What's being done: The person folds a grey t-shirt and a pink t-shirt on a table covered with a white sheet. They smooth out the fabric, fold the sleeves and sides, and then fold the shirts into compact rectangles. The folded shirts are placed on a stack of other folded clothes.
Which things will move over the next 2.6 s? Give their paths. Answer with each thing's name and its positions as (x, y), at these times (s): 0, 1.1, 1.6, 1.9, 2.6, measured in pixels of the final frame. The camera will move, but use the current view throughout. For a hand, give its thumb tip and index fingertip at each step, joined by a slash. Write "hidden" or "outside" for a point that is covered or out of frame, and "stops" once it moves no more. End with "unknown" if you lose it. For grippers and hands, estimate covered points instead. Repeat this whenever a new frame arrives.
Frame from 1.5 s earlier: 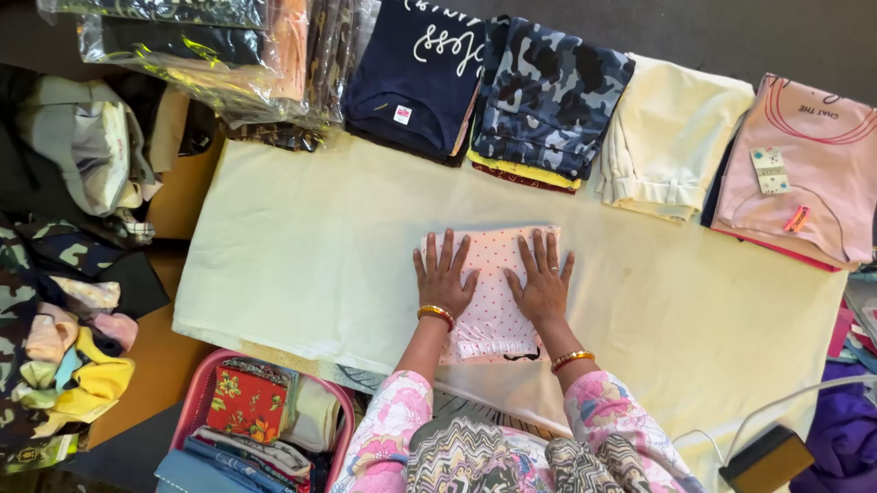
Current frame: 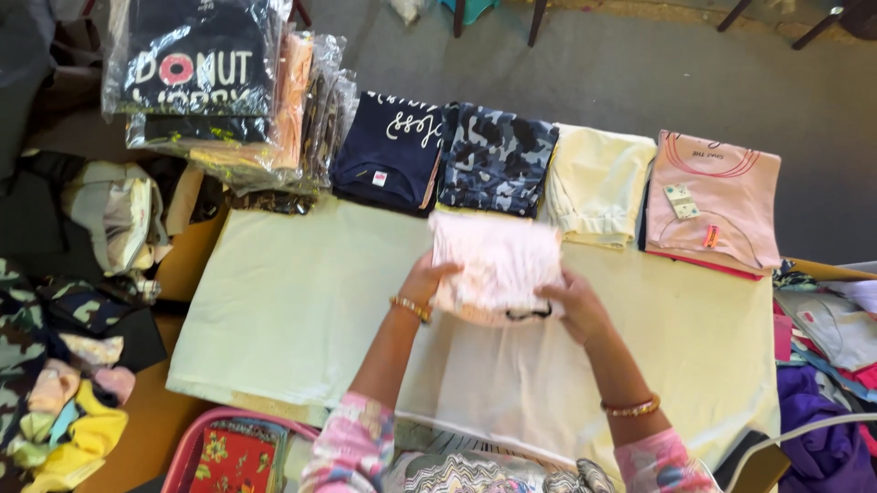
pink polka-dot garment: (496, 267) (491, 171) (484, 173) stops
left hand: (459, 265)/(463, 244) (511, 236)/(514, 196) (472, 386)/(474, 350) (485, 418)/(490, 396) (460, 447)/(463, 435)
right hand: (539, 291)/(533, 264) (522, 221)/(529, 219) (551, 373)/(555, 352) (556, 373)/(557, 358) outside

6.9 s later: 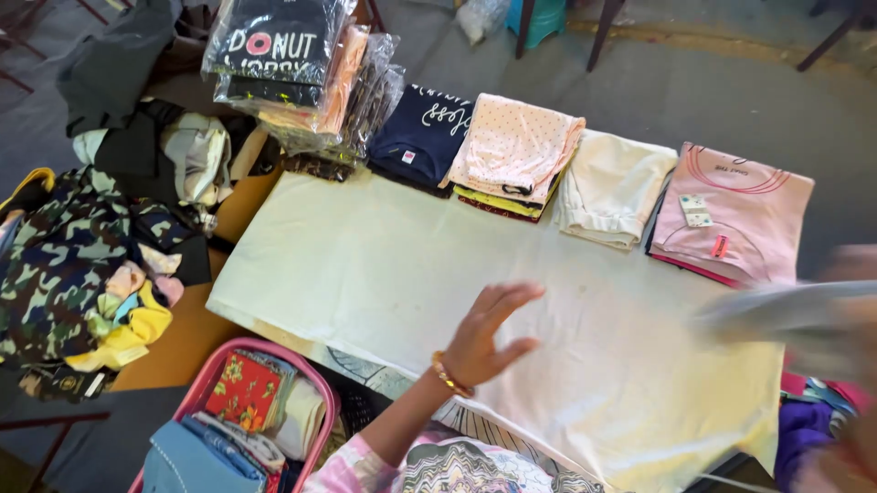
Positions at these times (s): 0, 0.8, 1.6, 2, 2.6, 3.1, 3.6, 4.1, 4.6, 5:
grey t-shirt: hidden (458, 277) (403, 216) (435, 243) (453, 274) (441, 250) (505, 292) (502, 290) (494, 302) (475, 325)
left hand: (536, 343)/(536, 300) (373, 322)/(365, 306) (180, 186)/(192, 198) (432, 291)/(417, 237) (355, 229)/(366, 205) (568, 192)/(579, 151) (461, 324)/(465, 321) (426, 298)/(427, 301) (380, 298)/(372, 287) (360, 333)/(354, 309)

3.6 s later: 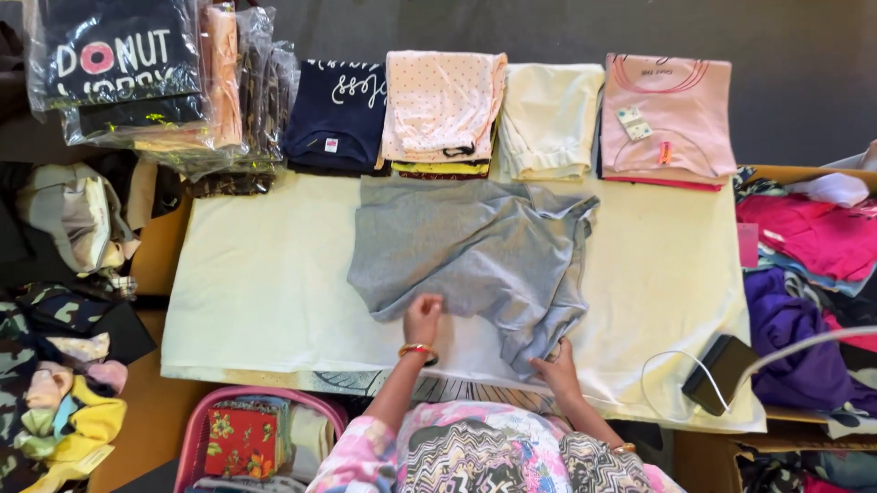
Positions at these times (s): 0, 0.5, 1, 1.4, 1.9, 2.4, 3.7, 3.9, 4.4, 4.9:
grey t-shirt: (477, 257) (474, 258) (469, 272) (458, 299) (473, 272) (475, 275) (488, 275) stops
left hand: (444, 305)/(447, 299) (398, 288)/(399, 289) (351, 309)/(338, 300) (343, 348)/(327, 327) (369, 268)/(353, 261) (367, 292)/(358, 291) (372, 281)/(376, 280) (386, 286)/(381, 274) (381, 301)/(365, 287) (354, 284)/(350, 283)
right hand: (532, 358)/(556, 334) (595, 331)/(593, 323) (565, 384)/(556, 377) (569, 412)/(560, 409) (598, 309)/(599, 293) (587, 339)/(587, 331) (609, 341)/(614, 334) (612, 338)/(614, 334) (611, 344)/(611, 335) (613, 329)/(615, 326)

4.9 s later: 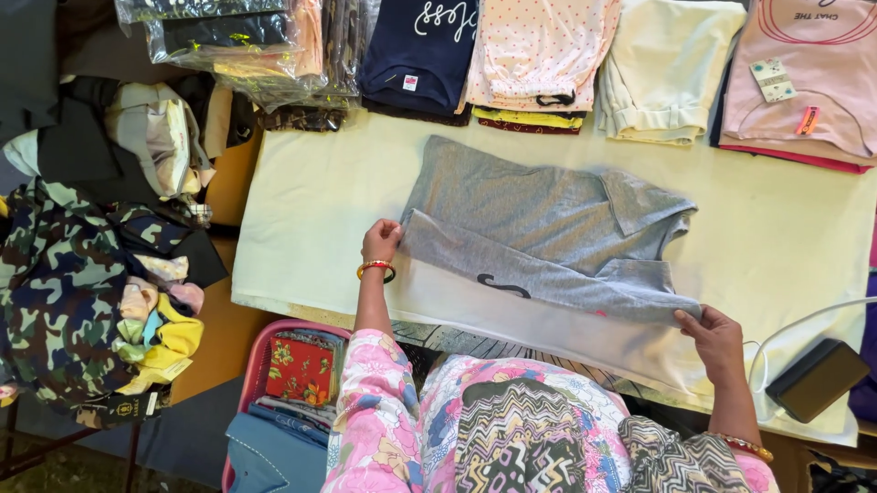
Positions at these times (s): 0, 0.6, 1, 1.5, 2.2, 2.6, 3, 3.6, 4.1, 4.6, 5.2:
grey t-shirt: (545, 233) (542, 230) (544, 232) (542, 233) (647, 109) (556, 192) (548, 218) (540, 232) (541, 225) stops
left hand: (401, 229)/(397, 227) (413, 235)/(405, 232) (408, 229)/(402, 237) (417, 245)/(407, 246) (394, 114)/(376, 95) (413, 246)/(419, 213) (421, 258)/(414, 223) (423, 301)/(425, 265) (411, 272)/(403, 236) (416, 261)/(412, 234) (411, 262)/(409, 236)
right hand: (677, 312)/(679, 310) (679, 305)/(668, 305) (671, 309)/(663, 308) (679, 308)/(670, 306) outside (707, 257)/(708, 255) (675, 287)/(681, 282) (671, 327)/(677, 314) (676, 290)/(688, 283) (652, 258)/(669, 246) (666, 263)/(673, 236)

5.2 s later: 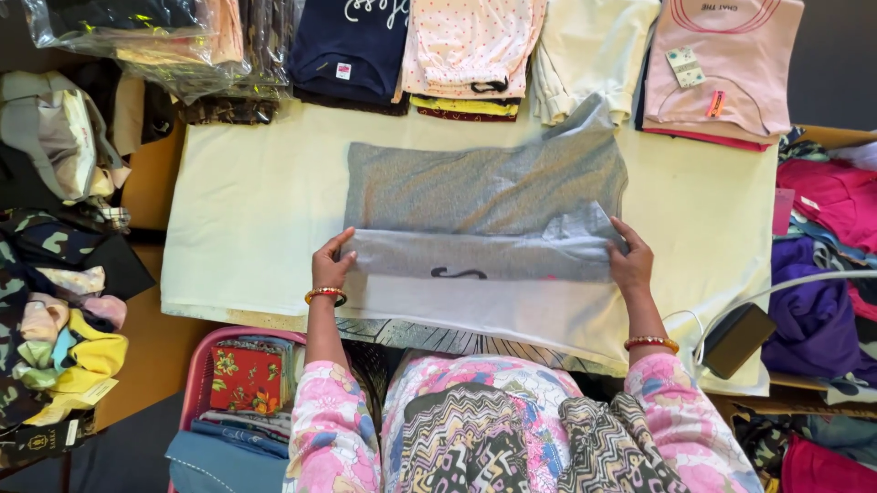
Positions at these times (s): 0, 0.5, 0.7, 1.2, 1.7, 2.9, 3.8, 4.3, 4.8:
grey t-shirt: (488, 210) (489, 215) (490, 217) (488, 220) (489, 210) (497, 219) (501, 222) (504, 223) (498, 234)
left hand: (359, 257)/(355, 230) (358, 276)/(343, 240) (357, 281)/(343, 246) (478, 299)/(481, 266) (436, 271)/(425, 238) (426, 270)/(417, 237) (377, 216)/(362, 188) (389, 169)/(388, 159) (358, 212)/(366, 206)
right hand: (607, 242)/(612, 215) (615, 270)/(630, 246) (624, 267)/(638, 249) (500, 306)/(502, 268) (536, 276)/(550, 239) (576, 271)/(596, 241) (624, 192)/(630, 178) (614, 125)/(621, 107) (636, 230)/(631, 223)

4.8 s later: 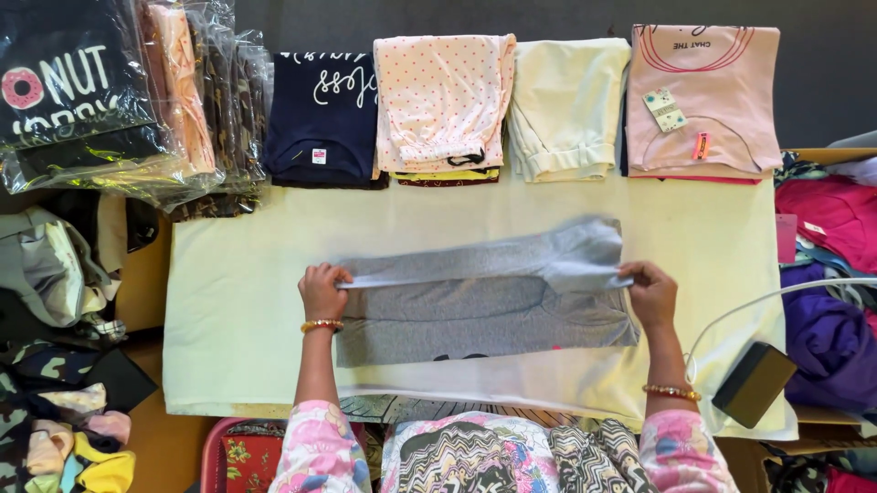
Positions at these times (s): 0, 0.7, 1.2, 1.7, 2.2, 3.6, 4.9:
grey t-shirt: (482, 294) (480, 297) (486, 279) (497, 274) (497, 276) (479, 283) (478, 287)
left hand: (341, 285)/(347, 280) (358, 273)/(352, 251) (357, 228)/(354, 223) (400, 265)/(384, 247) (346, 249)/(333, 241) (353, 247)/(349, 227) (554, 310)/(566, 299)
right hand: (625, 275)/(619, 270) (586, 242)/(591, 220) (615, 226)/(623, 219) (557, 266)/(574, 237) (572, 265)/(594, 235) (605, 247)/(623, 233) (604, 280)/(634, 251)

